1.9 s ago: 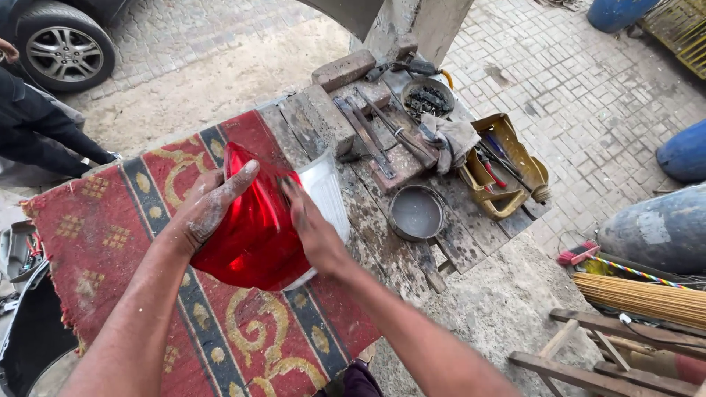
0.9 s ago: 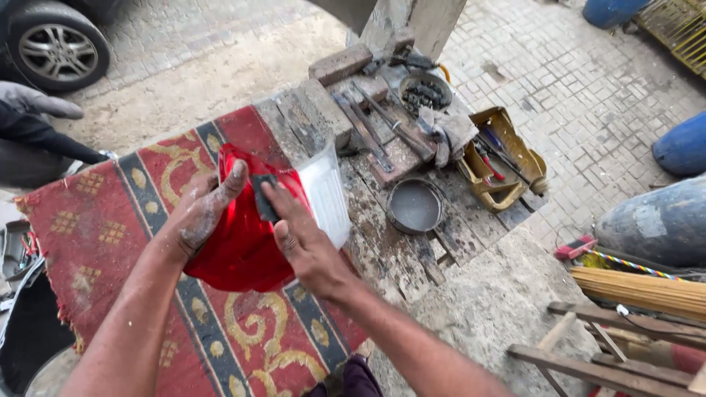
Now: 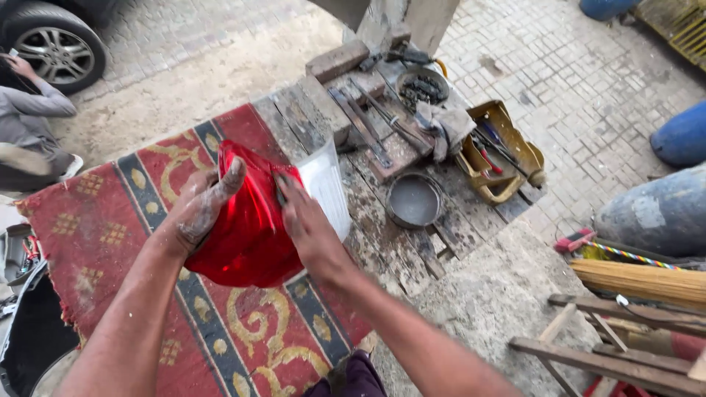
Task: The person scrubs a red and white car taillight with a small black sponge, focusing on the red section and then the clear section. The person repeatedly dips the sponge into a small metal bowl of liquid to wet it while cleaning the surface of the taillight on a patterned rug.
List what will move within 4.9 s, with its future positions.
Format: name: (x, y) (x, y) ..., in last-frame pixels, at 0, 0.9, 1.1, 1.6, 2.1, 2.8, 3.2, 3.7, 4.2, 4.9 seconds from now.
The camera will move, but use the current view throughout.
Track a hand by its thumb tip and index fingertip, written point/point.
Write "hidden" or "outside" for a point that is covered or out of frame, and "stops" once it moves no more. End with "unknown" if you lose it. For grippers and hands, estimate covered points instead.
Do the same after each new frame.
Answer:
red and white car taillight: (267, 216) (265, 217) (259, 216) (265, 212) (266, 209) (258, 205) (254, 206) (263, 200) (268, 220) (264, 196)
small black sponge: (281, 190) (302, 179) (320, 222) (311, 206) (302, 203) (297, 211) (291, 203) (246, 198) (229, 153) (252, 201)
left hand: (241, 169)/(238, 202) (242, 165)/(245, 193) (226, 167)/(229, 198) (236, 159)/(237, 187) (239, 150)/(241, 189) (193, 147)/(201, 180) (191, 151)/(214, 182) (190, 132)/(229, 171) (199, 140)/(227, 154) (211, 139)/(231, 161)
right hand: (288, 205)/(278, 180) (301, 190)/(298, 176) (317, 245)/(315, 225) (317, 212)/(309, 198) (303, 216)/(306, 193) (297, 232)/(296, 205) (282, 229)/(288, 203) (243, 231)/(242, 189) (230, 173)/(224, 158) (240, 248)/(256, 188)

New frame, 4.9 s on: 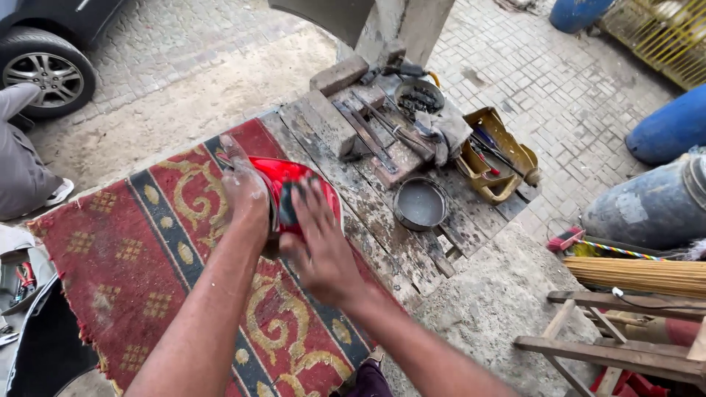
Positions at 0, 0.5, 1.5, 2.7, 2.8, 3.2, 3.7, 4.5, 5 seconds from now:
red and white car taillight: (289, 201) (285, 200) (297, 200) (313, 249) (309, 249) (311, 240) (309, 235) (305, 233) (306, 230)
small black sponge: (290, 202) (332, 191) (338, 245) (388, 292) (385, 298) (370, 307) (369, 293) (356, 246) (356, 246)
left hand: (242, 148)/(256, 169) (231, 136)/(247, 164) (230, 130)/(253, 164) (310, 194)/(279, 206) (305, 192)/(283, 203) (308, 173)/(281, 150) (309, 208)/(284, 164) (313, 279)/(277, 231) (308, 276)/(264, 259)
right hand: (284, 245)/(290, 190) (326, 218)/(332, 188) (325, 262)/(345, 235) (387, 266)/(378, 278) (385, 270)/(381, 280) (372, 271)/(368, 287) (361, 252)/(359, 276) (355, 275)/(352, 239) (359, 286)/(353, 236)

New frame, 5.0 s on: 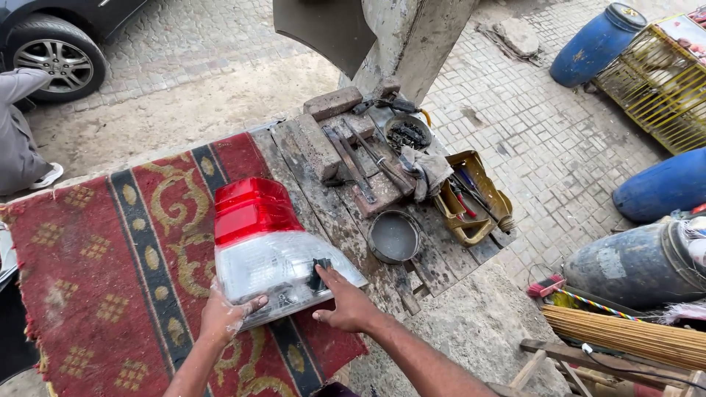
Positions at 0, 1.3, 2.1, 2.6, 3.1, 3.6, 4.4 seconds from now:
left hand: (268, 298)/(227, 276) (275, 306)/(241, 254) (276, 297)/(244, 241) (312, 332)/(312, 295) (278, 334)/(277, 298) (270, 257)/(263, 231) (272, 301)/(241, 239)

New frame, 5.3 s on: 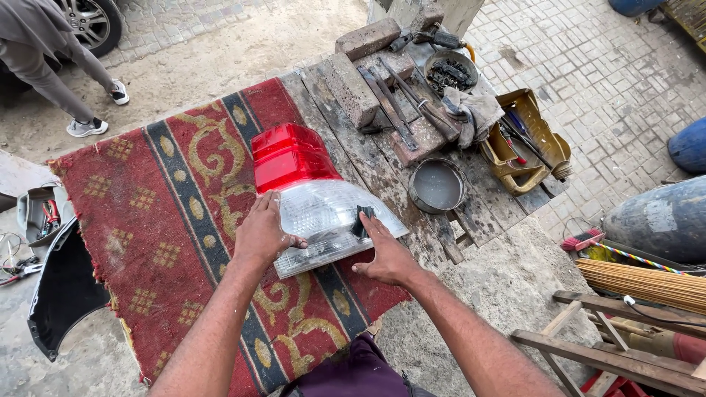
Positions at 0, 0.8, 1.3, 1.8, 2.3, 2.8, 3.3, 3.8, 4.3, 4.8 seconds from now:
small black sponge: (364, 221) (363, 221) (364, 221) (376, 225) (441, 196) hidden hidden hidden hidden hidden
left hand: (310, 251)/(275, 194) (314, 247)/(289, 198) (310, 244)/(287, 196) (317, 248)/(286, 196) (303, 246)/(284, 206) (301, 248)/(284, 206) (299, 249)/(282, 207) (284, 257)/(280, 210) (279, 257)/(279, 210) (288, 253)/(278, 213)
right hand: (353, 273)/(361, 214) (353, 270)/(361, 215) (356, 270)/(361, 215) (367, 265)/(372, 222) (432, 203)/(433, 189) (408, 205)/(424, 184) (427, 193)/(436, 183) (298, 215)/(292, 198) (301, 212)/(293, 191) (316, 198)/(320, 182)

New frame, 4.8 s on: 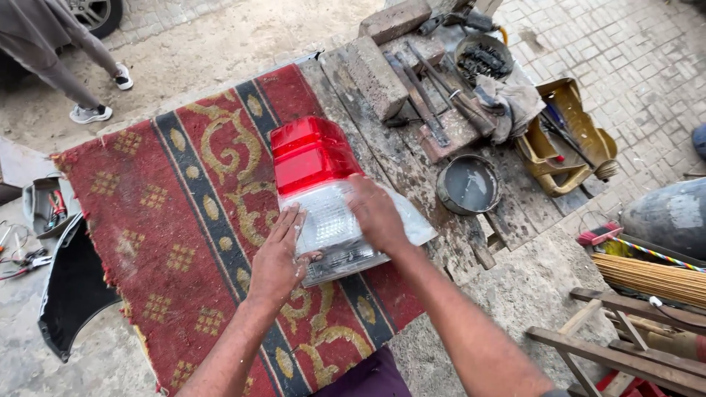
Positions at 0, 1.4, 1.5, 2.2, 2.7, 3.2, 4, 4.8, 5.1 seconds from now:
left hand: (312, 258)/(302, 214) (385, 255)/(384, 224) (372, 242)/(376, 208) (372, 242)/(377, 208) (371, 240)/(372, 203) (293, 246)/(292, 220) (325, 223)/(298, 191) (386, 286)/(394, 251) (329, 278)/(318, 242)
right hand: (343, 198)/(345, 179) (396, 238)/(406, 222) (428, 223)/(433, 212) (451, 189)/(451, 191) (460, 183)/(455, 176) (314, 242)/(324, 201) (349, 262)/(387, 206) (399, 264)/(388, 204) (364, 248)/(392, 217)

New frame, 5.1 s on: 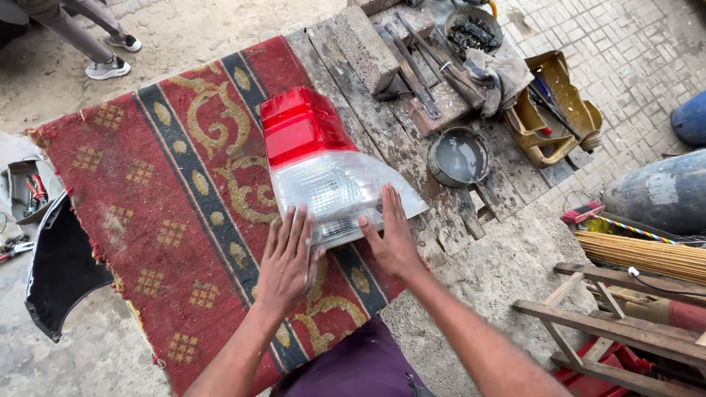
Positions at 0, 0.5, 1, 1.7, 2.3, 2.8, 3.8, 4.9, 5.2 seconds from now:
left hand: (323, 250)/(311, 214) (347, 231)/(309, 186) (343, 232)/(308, 185) (332, 224)/(308, 185) (331, 231)/(309, 185) (319, 222)/(302, 180) (330, 245)/(289, 184) (309, 193)/(288, 189) (292, 169)/(293, 187)
right hand: (358, 217)/(384, 188) (361, 175)/(369, 164) (397, 203)/(412, 196) (372, 212)/(398, 199) (341, 153)/(345, 154) (308, 174)/(328, 149) (360, 212)/(391, 179) (361, 214)/(386, 181) (364, 223)/(386, 179)

